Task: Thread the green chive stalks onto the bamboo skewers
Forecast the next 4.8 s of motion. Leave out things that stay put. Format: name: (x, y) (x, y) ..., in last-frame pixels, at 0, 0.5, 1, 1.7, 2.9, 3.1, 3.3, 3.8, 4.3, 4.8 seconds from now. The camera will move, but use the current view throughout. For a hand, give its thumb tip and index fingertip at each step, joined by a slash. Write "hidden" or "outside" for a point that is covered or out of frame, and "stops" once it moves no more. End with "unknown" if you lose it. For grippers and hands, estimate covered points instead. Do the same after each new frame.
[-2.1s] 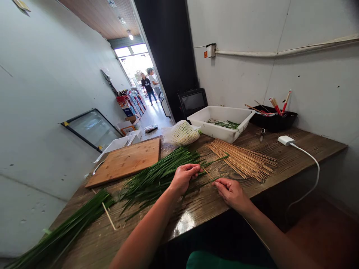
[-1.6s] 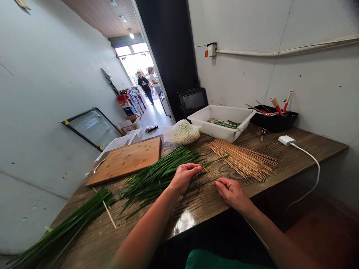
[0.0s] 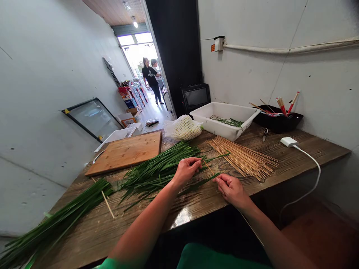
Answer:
green chive stalk: (173, 171) (173, 171) (173, 171) (172, 172) (172, 172) (173, 173) (174, 174) (186, 183) hidden hidden
left hand: (203, 162)/(204, 161) (203, 162)/(204, 161) (203, 161)/(204, 162) (203, 161)/(204, 162) (204, 163)/(204, 163) (204, 164)/(205, 165) (205, 164)/(205, 165) (210, 172)/(213, 173) (204, 171)/(204, 169) (206, 168)/(206, 168)

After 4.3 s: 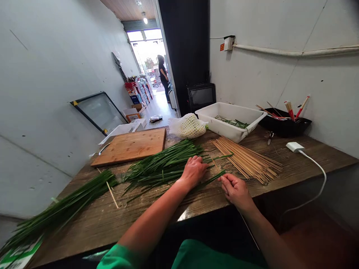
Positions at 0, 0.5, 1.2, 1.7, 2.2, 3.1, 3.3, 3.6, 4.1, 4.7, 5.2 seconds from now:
left hand: (206, 170)/(207, 168) (208, 167)/(209, 167) (204, 162)/(207, 159) (204, 161)/(205, 161) (205, 161)/(208, 157) (207, 161)/(210, 164) stops

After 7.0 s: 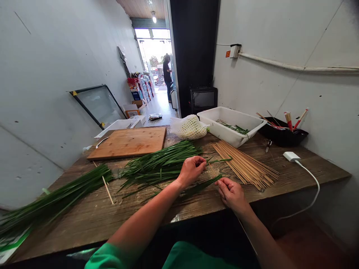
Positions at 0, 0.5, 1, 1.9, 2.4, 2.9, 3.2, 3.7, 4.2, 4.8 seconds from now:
left hand: (206, 163)/(207, 164) (206, 164)/(208, 164) (206, 165)/(207, 167) (199, 169)/(199, 167) (200, 163)/(202, 162) (201, 162)/(202, 162) (203, 162)/(205, 165) (205, 163)/(206, 165) (205, 164)/(206, 165) (206, 166)/(209, 165)

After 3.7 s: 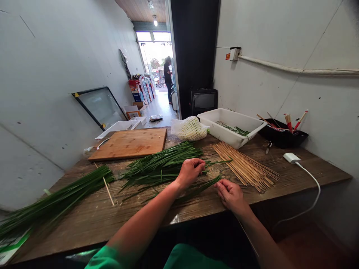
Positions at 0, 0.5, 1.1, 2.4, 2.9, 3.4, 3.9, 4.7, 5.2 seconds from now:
left hand: (205, 164)/(207, 166) (205, 165)/(206, 166) (206, 167)/(209, 167) (201, 172)/(198, 174) (202, 165)/(204, 166) (205, 164)/(206, 165) (205, 163)/(206, 166) (207, 166)/(209, 167) (200, 172)/(200, 172)

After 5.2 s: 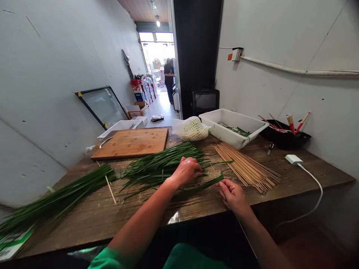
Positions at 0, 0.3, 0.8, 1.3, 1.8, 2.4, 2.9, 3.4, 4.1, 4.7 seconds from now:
green chive stalk: hidden (174, 174) (176, 172) (177, 171) (176, 171) (177, 171) (178, 172) (187, 182) hidden hidden
left hand: (201, 172)/(201, 172) (201, 172)/(202, 174) (203, 165)/(206, 164) (205, 165)/(206, 163) (204, 164)/(205, 164) (205, 165)/(207, 164) (204, 166)/(208, 164) (213, 176)/(217, 176) (206, 165)/(208, 165) (210, 170)/(213, 170)

